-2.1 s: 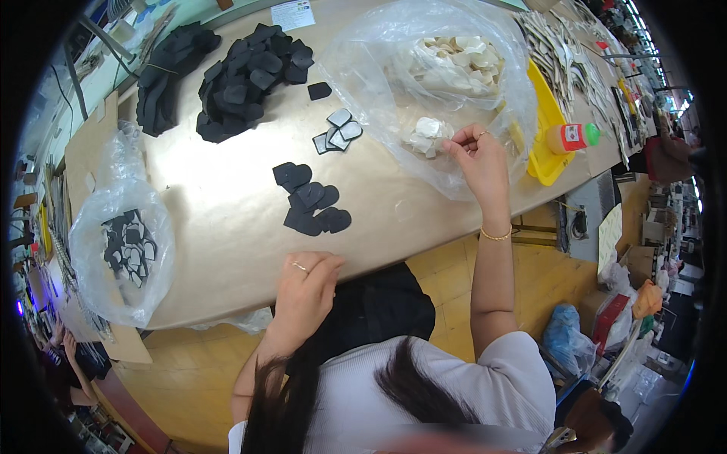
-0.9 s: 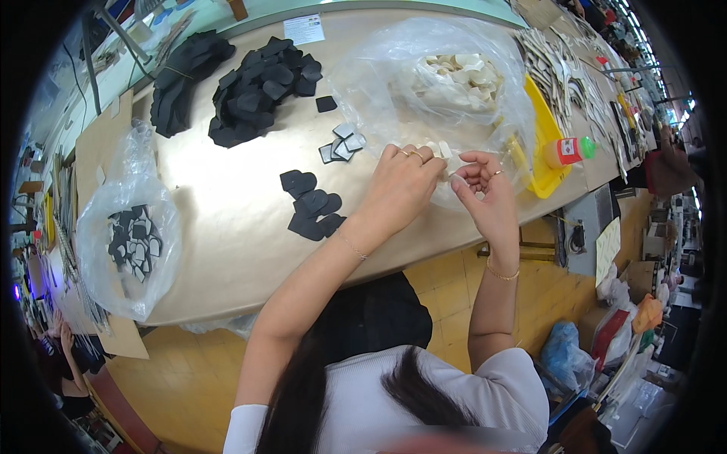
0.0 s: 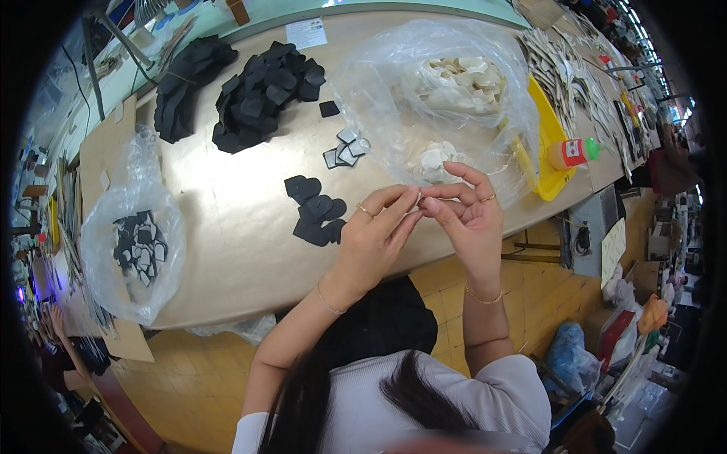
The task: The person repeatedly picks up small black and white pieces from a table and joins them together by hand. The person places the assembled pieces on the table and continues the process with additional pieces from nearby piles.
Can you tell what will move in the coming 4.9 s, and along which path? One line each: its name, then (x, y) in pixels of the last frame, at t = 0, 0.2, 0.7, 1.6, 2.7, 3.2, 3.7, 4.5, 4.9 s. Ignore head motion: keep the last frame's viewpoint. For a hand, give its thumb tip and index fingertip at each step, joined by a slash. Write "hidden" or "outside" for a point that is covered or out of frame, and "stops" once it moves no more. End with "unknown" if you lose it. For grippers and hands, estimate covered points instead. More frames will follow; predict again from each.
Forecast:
small white rounded piece: (419, 197) (420, 197) (405, 199) (377, 235) (351, 233) (356, 231) (351, 232) stops
left hand: (413, 216)/(416, 186) (414, 214)/(418, 183) (400, 207)/(403, 188) (352, 229)/(373, 245) (345, 268)/(345, 242) (336, 266)/(345, 241) (348, 248)/(341, 225) stops
right hand: (429, 203)/(443, 163) (427, 199)/(447, 160) (420, 206)/(449, 169) (391, 243)/(379, 242) (353, 226)/(361, 231) (368, 223)/(375, 216) (358, 237)/(361, 221) (358, 239)/(362, 230) (361, 243)/(364, 237)

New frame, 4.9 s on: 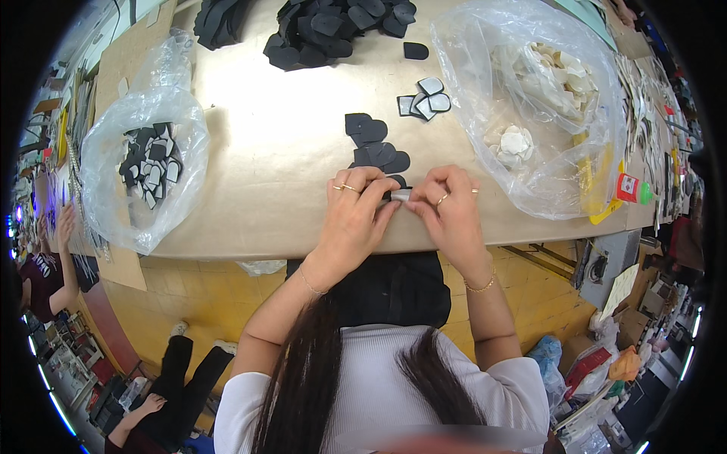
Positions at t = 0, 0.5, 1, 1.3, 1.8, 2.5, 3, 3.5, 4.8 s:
small white rounded piece: (399, 196) (402, 222) hidden hidden hidden (385, 197) hidden hidden hidden
small white rounded piece: hidden (412, 190) (393, 186) (392, 184) (393, 182) (415, 158) (427, 105) (427, 105) hidden
small black rounded piece: (393, 196) (402, 225) (395, 225) (396, 225) (396, 213) (388, 197) hidden hidden hidden
small black rounded piece: (396, 182) (396, 182) (396, 182) (396, 182) (396, 182) (412, 159) (426, 107) (426, 107) hidden
bunch of joined black-and-white pieces: (425, 100) (425, 100) (425, 100) (425, 100) (425, 100) (425, 100) (425, 100) (425, 100) (385, 84)
left hand: (391, 204)/(394, 186) (386, 232)/(385, 226) (385, 232)/(379, 224) (387, 232)/(379, 225) (387, 222)/(381, 216) (375, 193)/(374, 187) (422, 69)/(418, 50) (413, 49)/(414, 59) (396, 88)/(379, 78)
right hand: (410, 206)/(416, 200) (417, 186)/(420, 183) (391, 181)/(402, 180) (392, 179)/(400, 181) (413, 174)/(423, 167) (421, 151)/(424, 142) (456, 94)/(457, 79) (463, 117)/(461, 108) (523, 140)/(528, 128)

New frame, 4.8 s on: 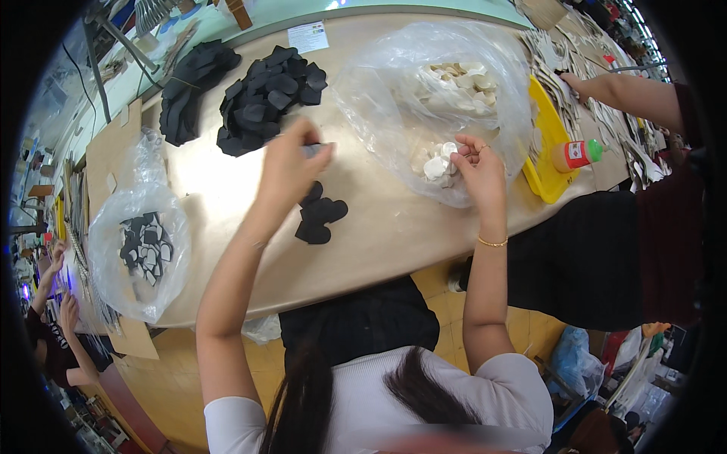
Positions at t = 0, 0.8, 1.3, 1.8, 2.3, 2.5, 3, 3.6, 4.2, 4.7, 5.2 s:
bunch of joined black-and-white pieces: (312, 149) (131, 247) (143, 244) hidden hidden hidden hidden hidden hidden hidden hidden
small white rounded piece: (450, 149) (477, 155) (465, 160) (462, 172) (347, 231) (342, 240) (339, 242) stops
small black rounded piece: (318, 235) (318, 235) (318, 235) (318, 235) (334, 242) (328, 246) (330, 245) (337, 242) (335, 245) (335, 246) (341, 244)
left hand: (323, 149)/(309, 144) (135, 233)/(123, 238) (147, 237)/(137, 235) (234, 242)/(225, 226) (331, 273)/(326, 250) (328, 275)/(327, 255) (334, 276)/(331, 253) (333, 271)/(333, 249) (329, 255)/(320, 239) (330, 255)/(320, 241) (331, 255)/(324, 246)
right hand: (454, 154)/(457, 141) (467, 150)/(473, 151) (455, 146)/(457, 150) (452, 170)/(455, 162) (349, 221)/(351, 220) (343, 233)/(349, 234) (338, 236)/(346, 236) (350, 239)/(356, 225) (344, 245)/(347, 232) (346, 244)/(348, 234) (345, 247)/(348, 238)

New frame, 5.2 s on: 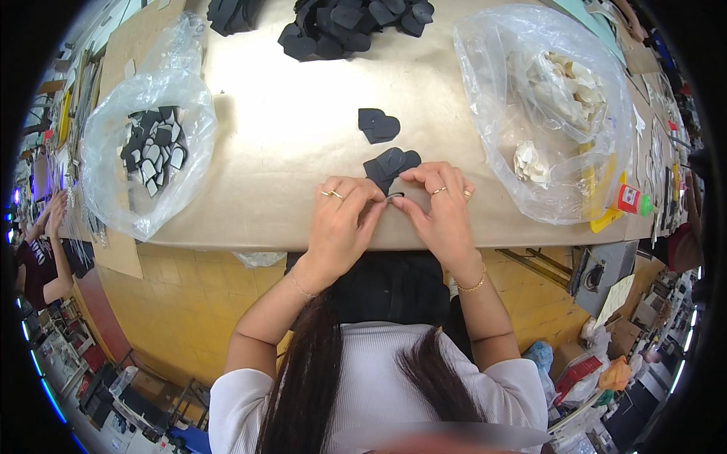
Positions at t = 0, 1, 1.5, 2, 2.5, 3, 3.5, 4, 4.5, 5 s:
small white rounded piece: (392, 197) (391, 222) (388, 225) (388, 224) (389, 224) (392, 224) (395, 223) (401, 233) stops
small black rounded piece: (394, 195) (391, 228) (388, 228) (388, 228) (389, 227) (392, 227) (392, 225) (394, 234) stops
left hand: (380, 204)/(378, 193) (381, 224)/(389, 204) (382, 230)/(388, 205) (382, 226)/(387, 204) (383, 223)/(389, 203) (383, 219)/(391, 203) (386, 221)/(393, 204) (384, 225)/(391, 192) (380, 227)/(379, 213) (392, 246)/(383, 224)
right hand: (397, 200)/(405, 192) (407, 240)/(402, 228) (401, 243)/(403, 231) (401, 242)/(403, 231) (402, 241)/(404, 231) (405, 239)/(407, 229) (409, 236)/(410, 230) (406, 234)/(408, 230) (407, 230)/(408, 226) (412, 235)/(409, 229)

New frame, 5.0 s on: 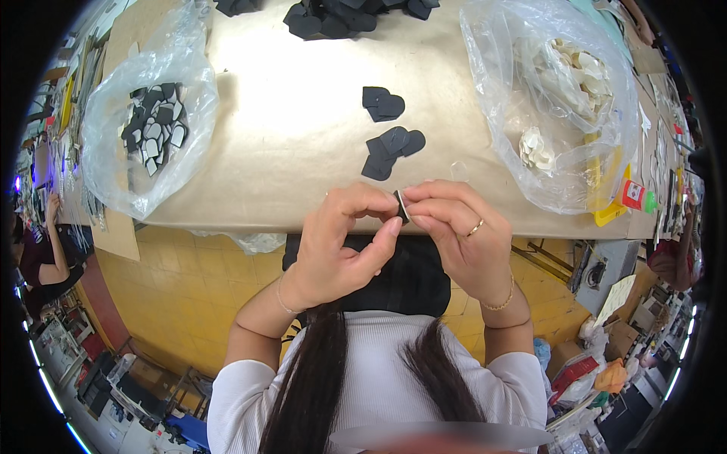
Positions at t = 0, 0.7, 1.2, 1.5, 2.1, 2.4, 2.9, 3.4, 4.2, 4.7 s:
small white rounded piece: (403, 205) (406, 213) (406, 214) (407, 214) (407, 213) (408, 213) (405, 212) (500, 179) (628, 216) (511, 99)
small black rounded piece: (400, 208) (404, 214) (404, 215) (405, 214) (405, 213) (404, 211) (402, 209) (402, 211) (380, 184) (387, 190)
left hand: (394, 225)/(386, 200) (396, 239)/(403, 238) (399, 238)/(408, 243) (401, 238)/(409, 246) (402, 240)/(412, 246) (400, 237)/(414, 237) (397, 234)/(407, 233) (366, 221)/(358, 186) (356, 194)/(365, 170) (361, 191)/(369, 169)
right hand: (415, 214)/(412, 208) (415, 227)/(416, 215) (413, 229)/(414, 219) (414, 227)/(415, 217) (413, 227)/(415, 218) (416, 224)/(415, 216) (412, 228)/(413, 214) (515, 193)/(518, 187) (621, 222)/(627, 218) (562, 156)/(562, 140)

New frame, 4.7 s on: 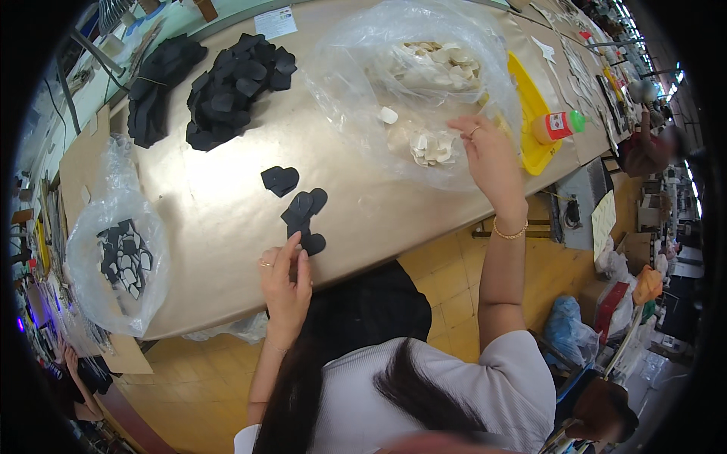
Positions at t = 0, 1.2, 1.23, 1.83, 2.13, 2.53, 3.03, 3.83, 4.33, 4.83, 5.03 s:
small white rounded piece: hidden (446, 146) (443, 147) (374, 199) (369, 232) (410, 231) (348, 229) (324, 248) stops
small white rounded piece: hidden hidden hidden hidden (362, 231) (332, 236) (319, 281) (329, 280) (332, 280) (333, 276) (334, 274)
left hand: (301, 255)/(298, 235) (379, 126)/(378, 114) (380, 126)/(380, 114) (362, 201)/(364, 204) (355, 224)/(360, 231) (312, 237)/(317, 246) (315, 289)/(308, 289) (321, 290)/(317, 290) (326, 291)/(319, 291) (329, 287)/(322, 283) (327, 287)/(323, 281)
right hand: (461, 137)/(454, 122) (448, 147)/(445, 134) (445, 148)/(443, 135) (389, 200)/(377, 178) (374, 228)/(364, 224) (413, 231)/(427, 220) (342, 231)/(336, 230) (320, 239)/(328, 240) (320, 238)/(327, 239) (331, 234)/(336, 227) (337, 225)/(340, 220)

